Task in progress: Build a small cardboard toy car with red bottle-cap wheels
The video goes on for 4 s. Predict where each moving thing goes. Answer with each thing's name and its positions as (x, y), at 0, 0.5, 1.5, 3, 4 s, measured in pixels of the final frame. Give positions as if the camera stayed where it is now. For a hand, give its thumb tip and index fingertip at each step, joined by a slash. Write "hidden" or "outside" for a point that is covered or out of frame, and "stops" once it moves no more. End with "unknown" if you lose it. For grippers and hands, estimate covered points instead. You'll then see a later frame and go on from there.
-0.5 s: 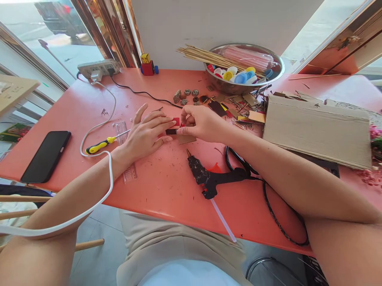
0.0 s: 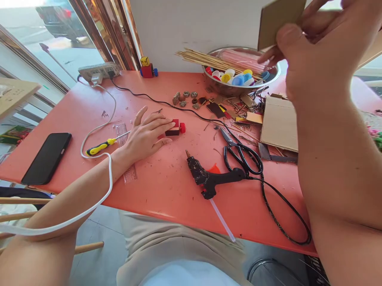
small square of brown cardboard: (279, 21) (252, 114) stops
left hand: (170, 138)/(175, 126) (171, 139)/(175, 126) (164, 136)/(169, 126) (168, 137)/(171, 131) (164, 135)/(168, 131)
right hand: (259, 45)/(297, 29) (182, 135)/(166, 126) (181, 140)/(165, 131) (182, 141)/(168, 129) (178, 139)/(166, 125)

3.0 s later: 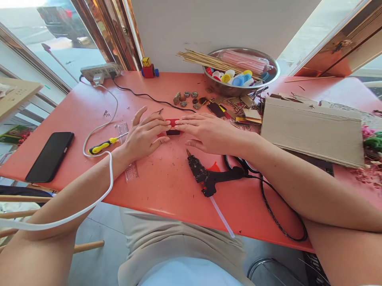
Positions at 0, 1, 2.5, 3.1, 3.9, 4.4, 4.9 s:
small red cardboard toy car with bottle-cap wheels: (173, 128) (172, 127) (178, 112) (177, 127) stops
black hot glue gun: (206, 176) (206, 176) (206, 176) (206, 176) (206, 176) (210, 168) (222, 118)
left hand: (169, 136)/(172, 130) (166, 134)/(169, 130) (178, 114)/(180, 113) (179, 136)/(175, 122) (179, 131)/(178, 119) (176, 123)/(178, 121) (176, 119)/(178, 121)
right hand: (183, 140)/(169, 128) (180, 138)/(167, 124) (180, 120)/(182, 111) (182, 129)/(177, 127) (214, 156)/(201, 147) (221, 168)/(210, 167) (204, 126)/(211, 140)

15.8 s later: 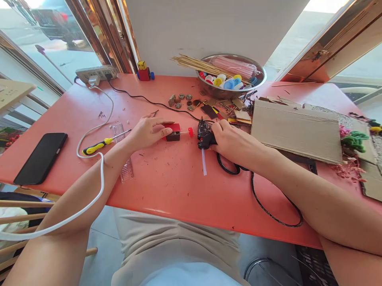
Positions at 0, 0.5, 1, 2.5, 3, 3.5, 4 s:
black hot glue gun: (205, 135) (203, 147) (203, 147) (203, 147) (203, 147) hidden hidden
left hand: (171, 128)/(174, 123) (177, 145)/(173, 118) (169, 143)/(171, 120) (170, 139)/(172, 122) (172, 139)/(171, 123) (165, 139)/(171, 126) (160, 137)/(166, 125)
right hand: (209, 143)/(207, 134) (190, 133)/(186, 127) (170, 130)/(167, 135) (174, 135)/(169, 136) (176, 136)/(169, 138) (187, 141)/(166, 135) (187, 142)/(166, 134)

